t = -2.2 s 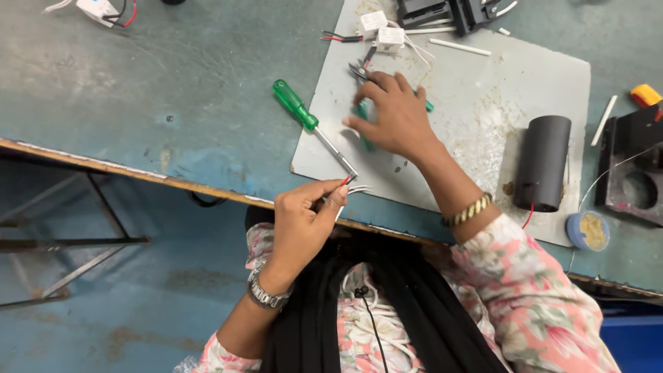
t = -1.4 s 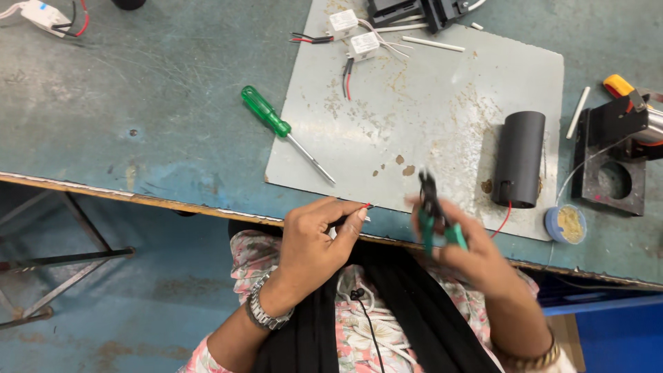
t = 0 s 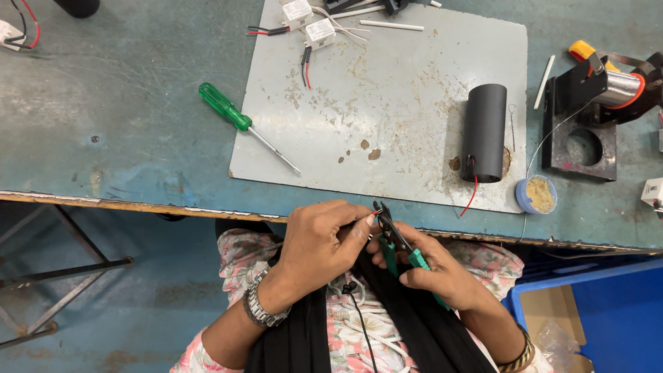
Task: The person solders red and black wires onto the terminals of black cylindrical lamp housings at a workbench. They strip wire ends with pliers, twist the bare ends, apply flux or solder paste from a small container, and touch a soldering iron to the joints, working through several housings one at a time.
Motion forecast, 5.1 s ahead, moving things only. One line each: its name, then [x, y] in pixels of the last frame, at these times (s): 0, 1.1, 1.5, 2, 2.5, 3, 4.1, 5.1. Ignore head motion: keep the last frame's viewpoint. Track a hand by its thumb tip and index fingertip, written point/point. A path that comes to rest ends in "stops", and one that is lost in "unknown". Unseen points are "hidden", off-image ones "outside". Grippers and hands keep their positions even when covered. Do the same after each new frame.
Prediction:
green-handled wire stripper pliers: [399, 245] [399, 246] [398, 247] [396, 245] [393, 248] [391, 245] [335, 96] [335, 96]
white LED driver with wires: [363, 225] [364, 227] [363, 227] [362, 226] [363, 227] [368, 226] [212, 194] [332, 201]
small blue flux container: [537, 195] [537, 195] [537, 195] [537, 195] [537, 195] [537, 195] [537, 195] [547, 221]
left hand: [370, 220]/[370, 215] [369, 222]/[371, 215] [368, 223]/[369, 217] [365, 222]/[367, 216] [364, 223]/[364, 217] [366, 222]/[367, 216] [211, 186]/[207, 186] [363, 225]/[360, 223]
right hand: [411, 281]/[377, 227] [410, 282]/[378, 227] [409, 283]/[378, 231] [406, 282]/[376, 227] [398, 281]/[367, 232] [400, 280]/[372, 238] [346, 201]/[348, 158] [502, 222]/[590, 212]

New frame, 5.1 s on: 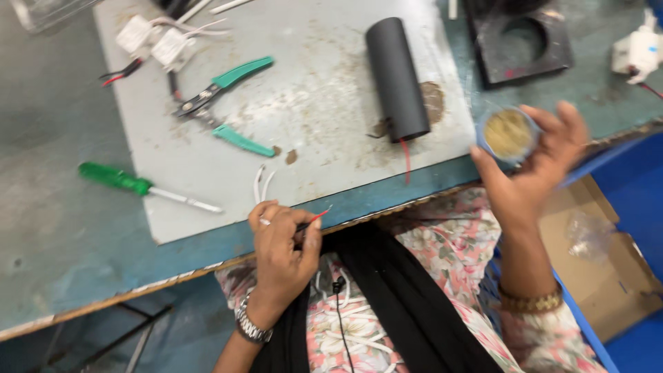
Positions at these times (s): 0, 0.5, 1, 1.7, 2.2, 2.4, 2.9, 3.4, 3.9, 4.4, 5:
white LED driver with wires: [271, 212] [285, 222] [291, 214] [290, 203] [289, 202] [289, 201] [216, 202] [235, 182] [243, 183] [233, 175] [231, 186]
small blue flux container: [508, 135] [351, 213] [362, 193] [351, 208] [348, 210] [349, 208] [480, 138] [498, 110] stops
black cylindrical lamp housing: [398, 80] [398, 80] [398, 80] [398, 80] [398, 80] [398, 80] [398, 80] [398, 80] [398, 80] [395, 75] [382, 77]
left hand: [316, 221]/[310, 222] [317, 231]/[308, 228] [329, 218]/[322, 213] [327, 212]/[316, 225] [328, 210]/[319, 223] [327, 210]/[318, 226] [243, 182]/[241, 188] [289, 174]/[285, 168] [305, 188]/[305, 181] [293, 210]/[296, 208] [294, 188]/[297, 185]
right hand: [464, 152]/[551, 107] [359, 228]/[377, 186] [369, 211]/[391, 160] [364, 216]/[372, 185] [361, 217]/[367, 190] [362, 214]/[368, 184] [453, 164]/[537, 109] [483, 133]/[541, 101] [416, 161]/[404, 153] [400, 163]/[389, 156] [368, 169]/[349, 157]

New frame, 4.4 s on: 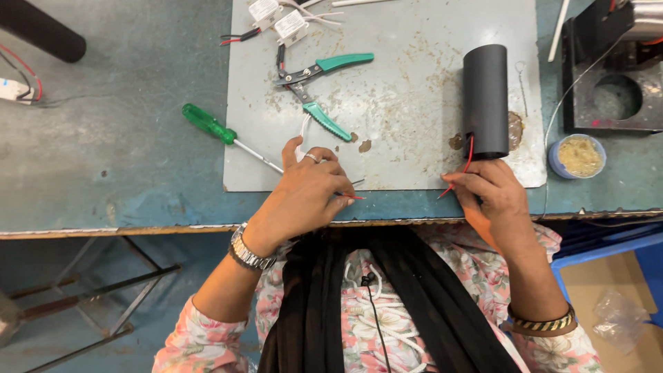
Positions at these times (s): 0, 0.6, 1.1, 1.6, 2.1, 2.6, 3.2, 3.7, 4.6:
white LED driver with wires: [302, 154] [298, 164] [323, 169] [332, 165] [338, 161] stops
left hand: [346, 202]/[348, 200] [354, 182]/[356, 180] [380, 190]/[381, 186] [390, 196]/[385, 194] [390, 197]/[385, 195] [390, 196]/[390, 192] [389, 195]/[384, 194] [388, 194]/[386, 193] [388, 198]/[381, 197]
right hand: [458, 186]/[450, 177] [425, 183]/[413, 167] [415, 182]/[410, 171] [413, 181]/[417, 175] [416, 181]/[416, 176] [457, 201]/[455, 196] [491, 207]/[490, 201] [497, 206]/[495, 198] outside

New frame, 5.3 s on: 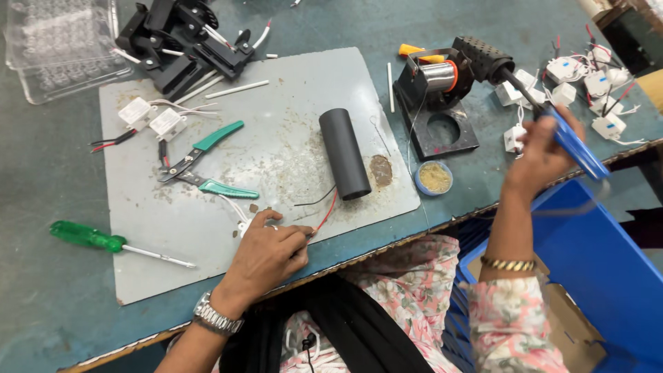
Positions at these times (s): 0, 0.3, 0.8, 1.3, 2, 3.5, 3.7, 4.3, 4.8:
blue soldering iron: [557, 126] [534, 194] [512, 192] [494, 143] [479, 133] [418, 243] [413, 243] [404, 244] [411, 246]
left hand: [305, 249]/[300, 246] [305, 253]/[298, 252] [308, 253]/[303, 250] [312, 251]/[311, 242] stops
right hand: [550, 115]/[563, 105] [560, 184]/[538, 185] [530, 182]/[512, 187] [481, 133]/[479, 138] [463, 126]/[463, 131] [398, 239]/[403, 232] [392, 238]/[395, 231] [383, 240]/[387, 233] [389, 240]/[391, 230]

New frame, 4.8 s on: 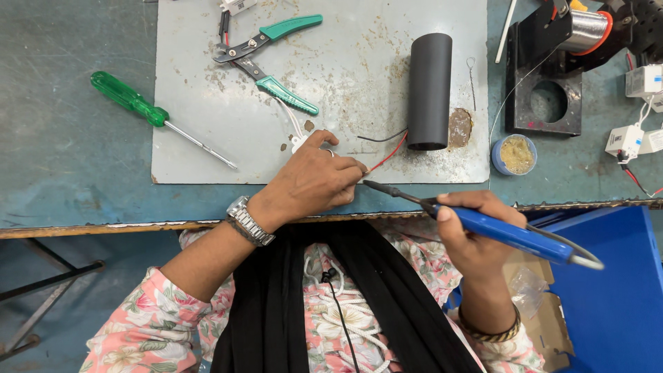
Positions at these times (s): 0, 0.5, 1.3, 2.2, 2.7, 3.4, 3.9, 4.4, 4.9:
white LED driver with wires: [299, 142] [299, 143] [292, 145] [290, 146] [290, 146] [292, 151] [294, 150] [297, 156] [298, 157]
blue soldering iron: [468, 219] [479, 218] [594, 121] [589, 92] [600, 114] [546, 174] [494, 198] [402, 181] [398, 182]
left hand: [352, 187]/[353, 179] [352, 187]/[354, 178] [347, 188]/[347, 182] [345, 192]/[342, 185] [346, 185]/[342, 183] [344, 184]/[348, 177] [349, 181]/[349, 178] [349, 190]/[347, 186] [350, 192]/[345, 190]
right hand: [442, 205]/[447, 196] [456, 205]/[460, 200] [578, 104]/[576, 111] [562, 82]/[558, 90] [579, 99]/[577, 102] [546, 175]/[548, 161] [465, 194]/[477, 181] [367, 188]/[387, 179] [367, 190]/[385, 183]

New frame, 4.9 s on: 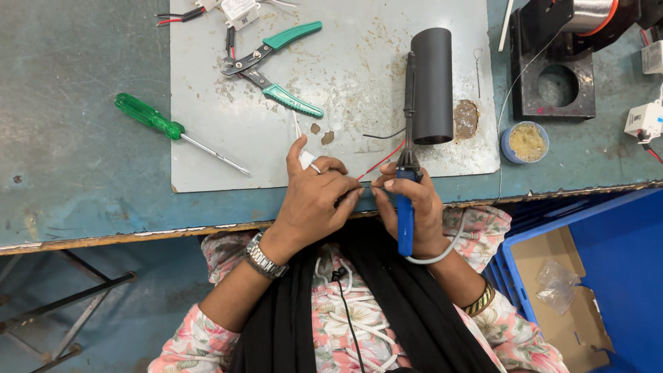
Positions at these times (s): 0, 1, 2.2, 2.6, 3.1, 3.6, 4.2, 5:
white LED driver with wires: [307, 161] [302, 164] [314, 164] [313, 163] [310, 162] [294, 154] [324, 131] [278, 61]
small blue flux container: [525, 143] [518, 144] [389, 195] [387, 194] [419, 186] [470, 154] stops
black cylindrical lamp housing: [432, 86] [432, 86] [432, 86] [432, 86] [432, 86] [432, 86] [432, 86] [413, 85]
blue soldering iron: [406, 178] [556, 150] [433, 181] [430, 181] [469, 174] [510, 156] [422, 139] [404, 146]
left hand: [359, 192]/[354, 189] [351, 196]/[348, 193] [364, 194]/[354, 196] [365, 193]/[355, 195] [360, 192]/[356, 192] [343, 167]/[340, 170] [327, 84]/[327, 89] [309, 87]/[310, 82]
right hand: [376, 188]/[393, 180] [489, 156]/[558, 137] [385, 215]/[414, 187] [384, 215]/[412, 186] [410, 206]/[455, 177] [441, 172]/[493, 151] [391, 146]/[409, 133] [384, 158]/[392, 143]

